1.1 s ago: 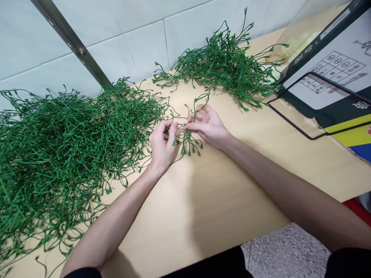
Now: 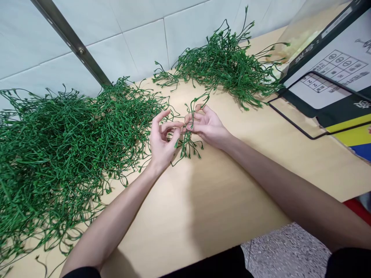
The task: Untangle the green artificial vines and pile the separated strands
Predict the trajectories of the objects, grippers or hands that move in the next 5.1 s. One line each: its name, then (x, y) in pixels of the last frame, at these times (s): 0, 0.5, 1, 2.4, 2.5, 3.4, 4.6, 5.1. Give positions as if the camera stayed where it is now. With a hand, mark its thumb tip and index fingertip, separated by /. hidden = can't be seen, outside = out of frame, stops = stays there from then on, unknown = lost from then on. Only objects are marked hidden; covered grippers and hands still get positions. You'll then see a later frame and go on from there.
left hand: (183, 128)/(170, 112) (184, 130)/(184, 115) (182, 128)/(172, 105) (183, 128)/(185, 128) (183, 127)/(185, 129) (183, 127)/(179, 120) (185, 129)/(176, 121) (182, 131)/(168, 106)

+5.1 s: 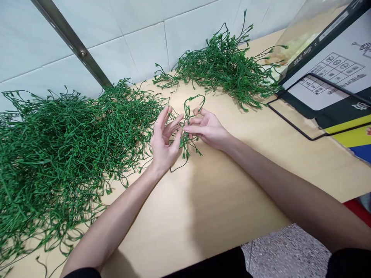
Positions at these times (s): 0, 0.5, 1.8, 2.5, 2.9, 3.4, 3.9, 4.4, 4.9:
left hand: (182, 132)/(168, 107) (181, 131)/(186, 123) (180, 129)/(180, 120) (183, 130)/(185, 138) (180, 128)/(189, 134) (186, 132)/(188, 127) (189, 133)/(182, 133) (183, 134)/(190, 138) (192, 132)/(188, 133)

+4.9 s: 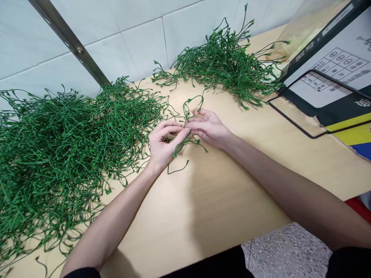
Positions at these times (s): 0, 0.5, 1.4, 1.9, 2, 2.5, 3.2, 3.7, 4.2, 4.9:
left hand: (191, 131)/(187, 132) (186, 135)/(196, 138) (182, 133)/(189, 135) (183, 132)/(188, 115) (184, 133)/(186, 116) (181, 126)/(184, 124) (178, 124)/(180, 126) (178, 125)/(180, 127) (180, 125)/(178, 124) (180, 126)/(165, 107)

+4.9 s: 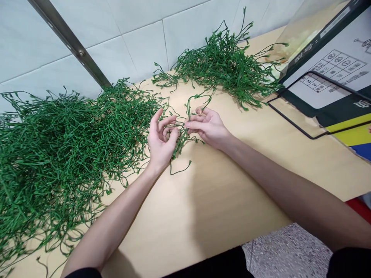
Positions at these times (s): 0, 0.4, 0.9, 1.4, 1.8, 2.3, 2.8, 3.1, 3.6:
small bunch of green artificial vines: (186, 129) (187, 129) (187, 128) (188, 126) (186, 126) (189, 126) (193, 124) (196, 124) (194, 129)
left hand: (180, 127)/(166, 108) (179, 126)/(172, 119) (178, 125)/(175, 115) (182, 129)/(186, 122) (177, 128)/(182, 120) (178, 129)/(177, 127) (172, 124)/(164, 109) (177, 125)/(172, 113) (189, 135)/(195, 123)
right hand: (184, 126)/(199, 114) (186, 125)/(200, 113) (186, 124)/(199, 113) (187, 120)/(199, 112) (185, 128)/(197, 112) (192, 123)/(203, 109) (196, 121)/(204, 109) (196, 122)/(203, 109) (191, 125)/(197, 113)

